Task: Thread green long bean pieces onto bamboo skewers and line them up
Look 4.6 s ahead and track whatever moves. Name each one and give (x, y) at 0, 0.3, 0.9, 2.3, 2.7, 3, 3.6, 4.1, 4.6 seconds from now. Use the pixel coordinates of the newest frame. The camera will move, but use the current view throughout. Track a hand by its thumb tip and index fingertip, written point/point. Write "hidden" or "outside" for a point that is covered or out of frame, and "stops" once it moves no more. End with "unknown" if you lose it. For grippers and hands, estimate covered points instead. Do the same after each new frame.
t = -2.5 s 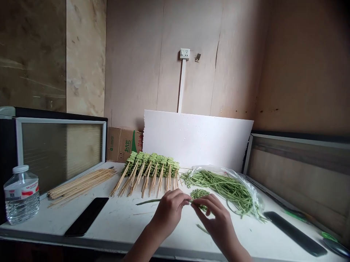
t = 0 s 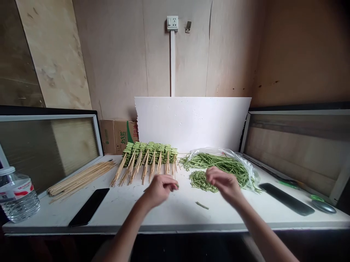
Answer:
long green bean: (167, 186) (169, 183) (172, 188) (167, 193) (167, 191) (168, 192) (177, 189) (178, 192) (167, 184)
short green bean piece: hidden (208, 187) hidden (204, 205) stops
short green bean piece: hidden hidden hidden (224, 178) (205, 199) (205, 203) stops
left hand: (174, 185)/(181, 191) (174, 181)/(182, 180) (182, 189)/(187, 181) (178, 197)/(183, 204) (180, 192)/(187, 190) (182, 192)/(189, 186) (185, 188)/(188, 189) (182, 195)/(192, 201) (174, 183)/(180, 185)
right hand: (209, 182)/(207, 184) (200, 188)/(202, 189) (190, 195)/(187, 184) (210, 178)/(211, 181) (199, 199)/(200, 201) (196, 187)/(197, 197) (189, 191)/(188, 188) (190, 193)/(188, 198) (202, 184)/(202, 186)

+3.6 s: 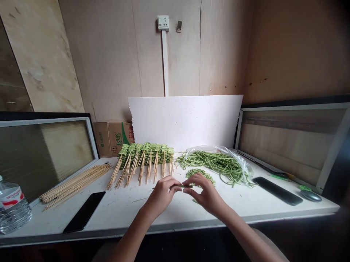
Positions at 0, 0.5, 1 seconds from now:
long green bean: (173, 187) (174, 190) (163, 183)
left hand: (180, 186)/(184, 187) (178, 193)/(188, 199) (170, 182)/(175, 183)
right hand: (184, 189)/(183, 186) (185, 191)/(184, 196) (197, 181)/(198, 183)

